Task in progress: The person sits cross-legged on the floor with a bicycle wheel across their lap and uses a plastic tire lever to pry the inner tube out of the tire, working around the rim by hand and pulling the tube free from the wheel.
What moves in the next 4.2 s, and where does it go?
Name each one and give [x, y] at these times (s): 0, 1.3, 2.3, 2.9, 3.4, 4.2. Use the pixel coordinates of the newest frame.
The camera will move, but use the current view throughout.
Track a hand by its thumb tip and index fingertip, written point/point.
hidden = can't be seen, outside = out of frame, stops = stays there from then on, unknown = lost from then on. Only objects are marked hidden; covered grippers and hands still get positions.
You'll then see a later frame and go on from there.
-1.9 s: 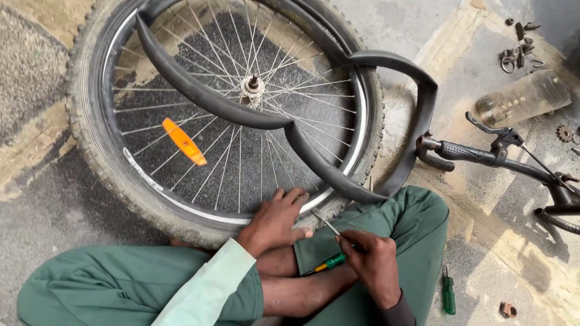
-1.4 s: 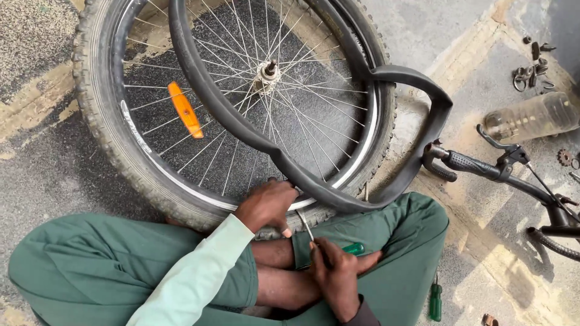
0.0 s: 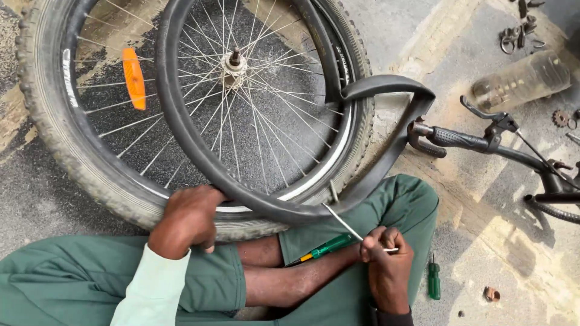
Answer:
bicycle wheel with knobby tire: [233, 69] [232, 72] [227, 92] [236, 102] [242, 99] [248, 90]
black rubber inner tube: [231, 188] [248, 190] [241, 201] [245, 199] [245, 204] [216, 239]
thin metal tire lever: [349, 228] [323, 244] hidden hidden hidden hidden
green screwdriver with yellow collar: [326, 247] [326, 247] [326, 247] [323, 269] [464, 278] hidden
left hand: [212, 249]/[231, 198] [267, 232]/[257, 204] [236, 262]/[219, 215] [297, 242]/[299, 204] [219, 225]/[196, 201] [149, 173]/[125, 129]
right hand: [380, 236]/[389, 248] [333, 257]/[359, 264] unknown

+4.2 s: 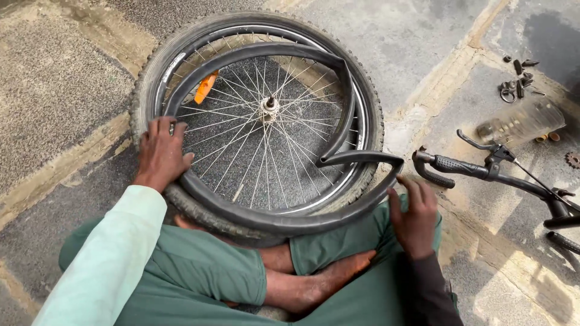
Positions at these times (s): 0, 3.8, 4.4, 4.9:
bicycle wheel with knobby tire: [269, 109] [297, 92] [285, 93] [286, 95]
black rubber inner tube: [231, 213] [193, 142] [283, 155] [283, 184]
left hand: [191, 158]/[182, 125] [200, 159]/[190, 144] [170, 120]/[172, 107] [165, 117]/[148, 75]

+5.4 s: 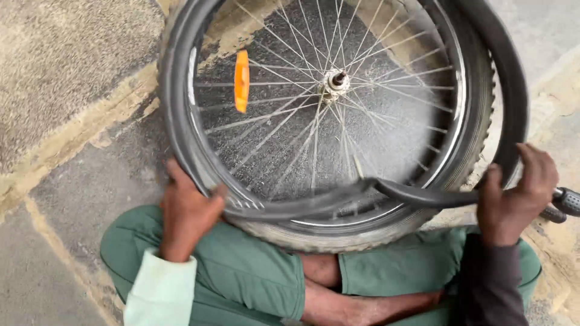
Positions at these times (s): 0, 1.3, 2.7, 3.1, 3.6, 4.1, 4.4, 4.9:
bicycle wheel with knobby tire: [333, 85] [340, 76] [330, 76] [328, 79] [329, 76] [331, 76] [331, 76] [332, 72]
black rubber inner tube: [367, 186] [346, 234] [321, 246] [312, 236] [329, 231] [325, 213] [321, 212] [326, 199]
left hand: [212, 188]/[168, 151] [191, 96]/[164, 72] [164, 79]/[147, 60] [194, 128]/[156, 93] [185, 151]/[153, 122] [158, 139]/[138, 112] [170, 138]/[138, 109] [312, 240]/[314, 210]
right hand: [497, 168]/[518, 144] [379, 244]/[369, 225] [472, 139]/[480, 105] [449, 158]/[465, 128] [472, 150]/[473, 119] [481, 143]/[483, 125] [358, 222]/[362, 190] [343, 202]/[341, 189]

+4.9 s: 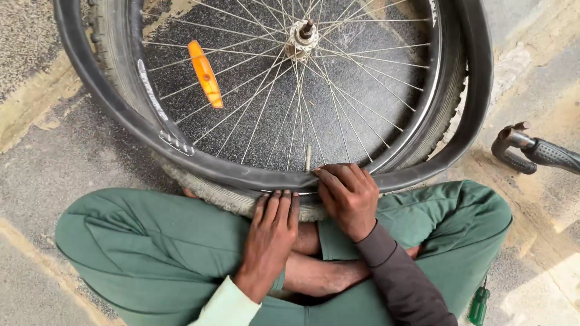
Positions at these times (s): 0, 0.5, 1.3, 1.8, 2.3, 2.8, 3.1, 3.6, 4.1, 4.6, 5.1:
bicycle wheel with knobby tire: [302, 40] [301, 45] [305, 43] [302, 46] [302, 46] [302, 41] [302, 40] [300, 55] [301, 65] [298, 70] [297, 63]
black rubber inner tube: [304, 181] [302, 183] [301, 192] [301, 192] [301, 195] [306, 192] [313, 190] [318, 186] [313, 189] stops
left hand: [293, 223]/[293, 193] [293, 212]/[291, 198] [291, 216]/[292, 211] [291, 209]/[289, 203] [285, 220]/[290, 207] [283, 216]/[293, 198] [285, 224]/[297, 182] [290, 232]/[304, 186] [288, 233]/[292, 198] [285, 227]/[286, 210] [287, 238]/[282, 211]
right hand: [321, 183]/[318, 170] [315, 183]/[315, 175] [310, 203]/[307, 193] [309, 227]/[304, 201] [311, 227]/[308, 203] [308, 228]/[308, 197] [309, 231]/[305, 200] [306, 232]/[301, 198] [301, 234]/[300, 198] [296, 232]/[301, 201] [289, 239]/[299, 211]

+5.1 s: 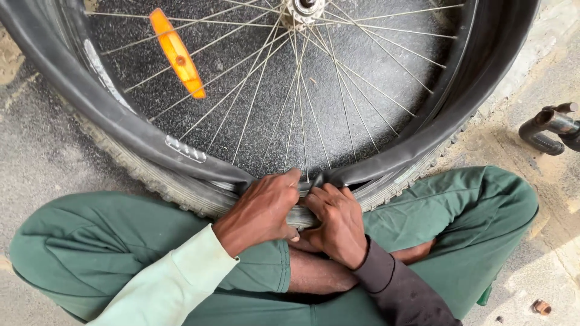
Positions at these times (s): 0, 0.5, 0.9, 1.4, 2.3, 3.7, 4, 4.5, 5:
bicycle wheel with knobby tire: [303, 9] [301, 26] [291, 35] [291, 41] [295, 47] [312, 29] [309, 11] outside [325, 7]
black rubber inner tube: [322, 178] [324, 177] [324, 178] [324, 178] [318, 177] [328, 170] [329, 166] [334, 171] [296, 172]
left hand: [291, 234]/[285, 204] [284, 190]/[293, 182] [280, 204]/[288, 186] [282, 193]/[280, 187] [280, 190]/[285, 186] [290, 182]/[298, 158] [298, 210]/[307, 163] [292, 193]/[301, 176] [263, 221]/[255, 168]
right hand: [293, 237]/[305, 207] [294, 233]/[296, 201] [300, 231]/[293, 203] [307, 221]/[301, 201] [300, 214]/[303, 193] [298, 209]/[310, 185] [315, 209]/[313, 178] [355, 213]/[366, 176] [337, 178]/[334, 167]

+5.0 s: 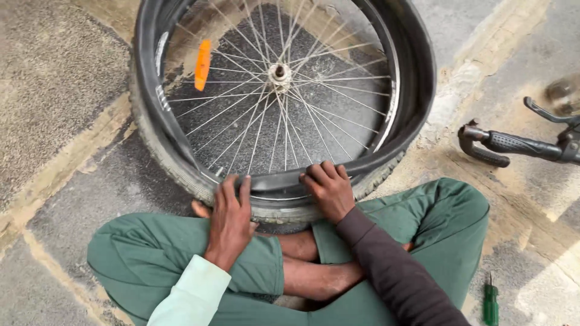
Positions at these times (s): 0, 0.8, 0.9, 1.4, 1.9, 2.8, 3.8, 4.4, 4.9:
bicycle wheel with knobby tire: [279, 77] [280, 71] [279, 72] [279, 67] [279, 65] [279, 67] [283, 70] [283, 79] [283, 82]
black rubber inner tube: [276, 182] [293, 174] [292, 176] [294, 179] [304, 177] [341, 165] [294, 182] [299, 186] [299, 187]
left hand: [256, 226]/[246, 179] [247, 211]/[259, 195] [246, 211]/[258, 184] [252, 207]/[260, 196] [249, 209]/[256, 198] [288, 217]/[288, 183] [285, 210]/[279, 171] [284, 213]/[289, 200] [285, 215]/[284, 191]
right hand: [307, 185]/[303, 176] [275, 224]/[269, 189] [274, 224]/[270, 188] [278, 214]/[272, 186] [270, 215]/[271, 194] [307, 187]/[308, 183] [310, 187]/[310, 176] stops

